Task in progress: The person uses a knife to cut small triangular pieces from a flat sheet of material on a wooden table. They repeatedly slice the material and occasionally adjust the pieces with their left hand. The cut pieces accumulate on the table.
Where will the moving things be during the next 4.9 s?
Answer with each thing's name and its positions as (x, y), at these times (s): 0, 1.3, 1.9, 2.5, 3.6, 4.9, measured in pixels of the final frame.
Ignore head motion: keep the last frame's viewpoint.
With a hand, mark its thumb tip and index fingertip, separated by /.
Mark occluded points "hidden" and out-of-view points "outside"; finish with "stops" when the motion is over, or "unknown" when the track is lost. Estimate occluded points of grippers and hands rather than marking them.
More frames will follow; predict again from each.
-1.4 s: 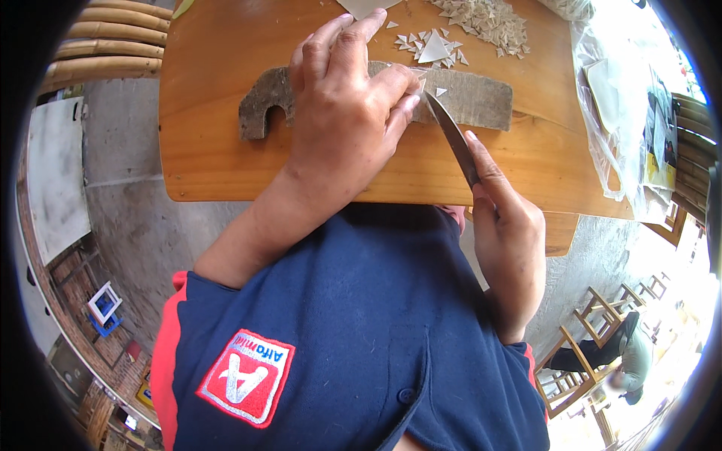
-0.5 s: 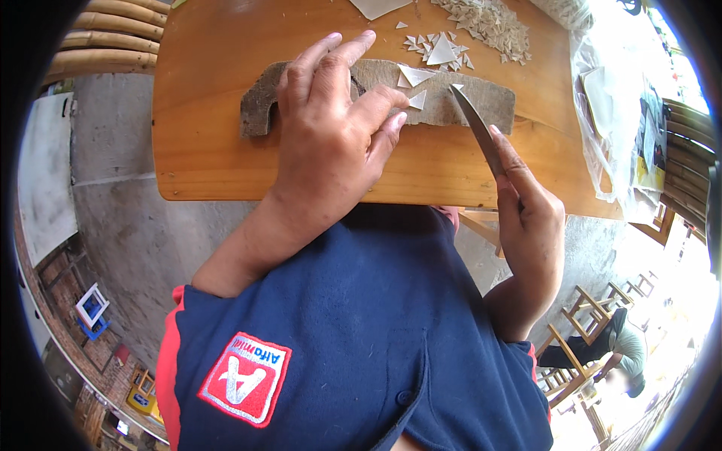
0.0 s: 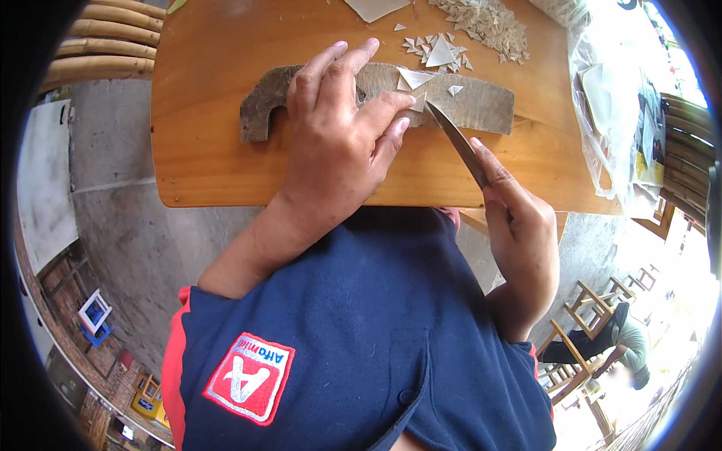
kitchen knife: (466, 154) (457, 148) (481, 154) (474, 161) (475, 155) (504, 148)
left hand: (391, 121)/(406, 100) (395, 129)/(418, 110) (394, 125)/(416, 108) (398, 128)/(417, 111) (397, 127)/(417, 109) (443, 98)/(448, 85)
right hand: (490, 191)/(477, 145) (481, 206)/(467, 134) (494, 200)/(492, 134) (490, 207)/(486, 145) (502, 203)/(486, 145) (517, 186)/(514, 136)

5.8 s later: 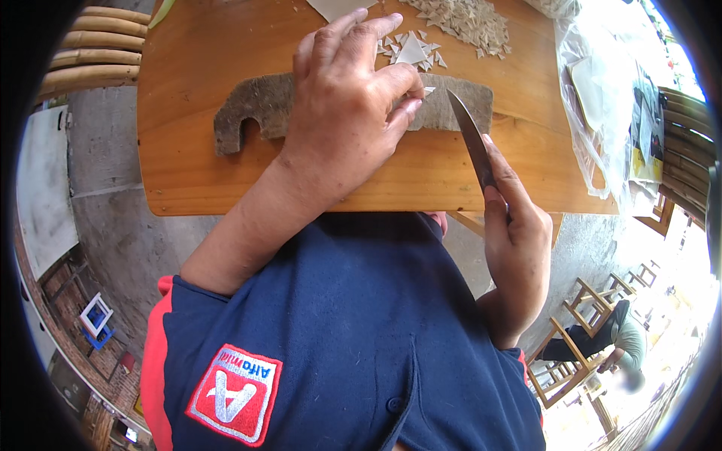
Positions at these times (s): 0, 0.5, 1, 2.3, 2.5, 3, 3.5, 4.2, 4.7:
kitchen knife: (477, 152) (479, 159) (466, 157) (435, 152) (445, 151) (476, 113) (497, 90) (465, 128) (452, 119)
large translucent triangular piece: (390, 79) (390, 79) (390, 79) (390, 79) (385, 81) (389, 82) (377, 88) (404, 97) (386, 87)
left hand: (404, 100)/(411, 87) (405, 95)/(405, 88) (385, 91)/(383, 82) (373, 122)/(387, 108) (371, 108)/(382, 89) (371, 86)/(374, 71) (358, 95)/(360, 84) (396, 105)/(395, 88) (363, 97)/(371, 80)
right hand: (493, 194)/(486, 145) (489, 199)/(490, 149) (485, 198)/(482, 149) (454, 214)/(449, 136) (460, 206)/(454, 136) (489, 154)/(482, 103) (513, 114)/(501, 77) (481, 162)/(469, 124) (474, 155)/(457, 112)

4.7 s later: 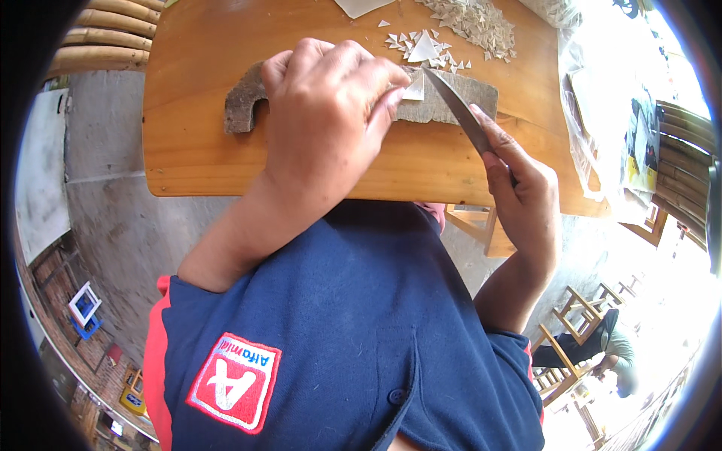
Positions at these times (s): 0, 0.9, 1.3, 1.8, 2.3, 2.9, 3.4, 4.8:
kitchen knife: (468, 123) (449, 126) (451, 136) (469, 152) (451, 146) (427, 153) (422, 145) (439, 130)
large translucent triangular piece: (414, 87) (414, 89) (419, 105) (421, 111) (416, 106) (414, 107) (413, 107) hidden
left hand: (388, 94)/(398, 79) (409, 130)/(415, 112) (408, 137)/(415, 115) (403, 136)/(417, 116) (398, 132)/(409, 112) (393, 128)/(402, 108) (391, 128)/(399, 111) (390, 137)/(402, 119)
right hand: (486, 158)/(474, 116) (478, 171)/(456, 116) (486, 184)/(463, 129) (489, 199)/(483, 147) (471, 200)/(465, 143) (439, 215)/(444, 148) (426, 226)/(441, 145) (479, 168)/(452, 124)

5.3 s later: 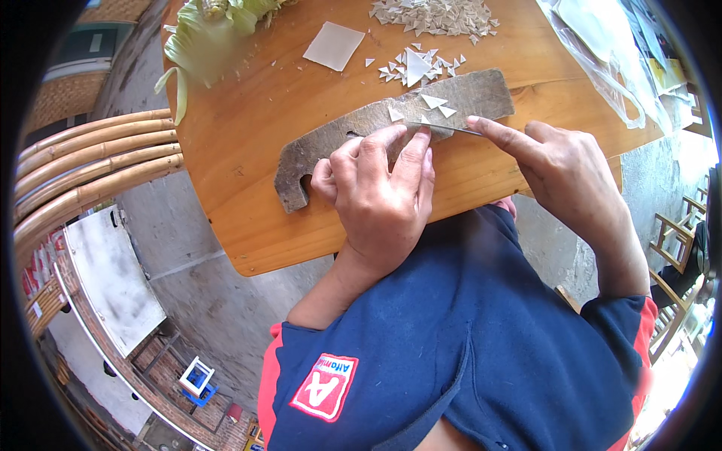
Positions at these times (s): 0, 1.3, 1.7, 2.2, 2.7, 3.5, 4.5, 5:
kitchen knife: (460, 131) (502, 139) (488, 141) (486, 134) (496, 144) (473, 132) (496, 116) (472, 133)
medium translucent triangular piece: (433, 101) (433, 101) (433, 101) (433, 101) (433, 101) (412, 89) (424, 115) (425, 120)
left hand: (418, 157)/(421, 135) (428, 129)/(432, 114) (432, 147)/(442, 122) (431, 144)/(442, 120) (423, 115)/(420, 97) (412, 95)/(406, 81) (418, 134)/(419, 116) (423, 148)/(424, 129)
right hand: (524, 152)/(470, 118) (530, 172)/(511, 133) (524, 175)/(498, 134) (532, 173)/(498, 129) (528, 176)/(506, 136) (517, 153)/(482, 121) (527, 150)/(500, 112) (509, 162)/(473, 122)

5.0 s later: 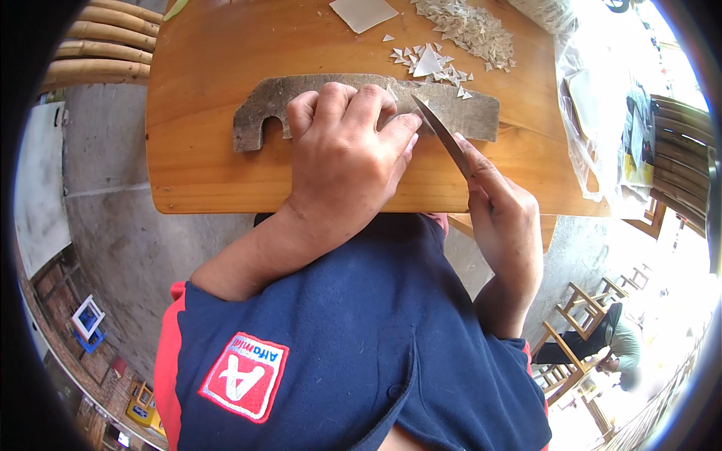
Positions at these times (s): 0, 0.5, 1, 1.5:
kitchen knife: (450, 145) (441, 144) (464, 152) (454, 145)
right hand: (472, 184)/(458, 136) (465, 196)/(451, 136) (476, 200)/(476, 148) (480, 189)/(465, 143)

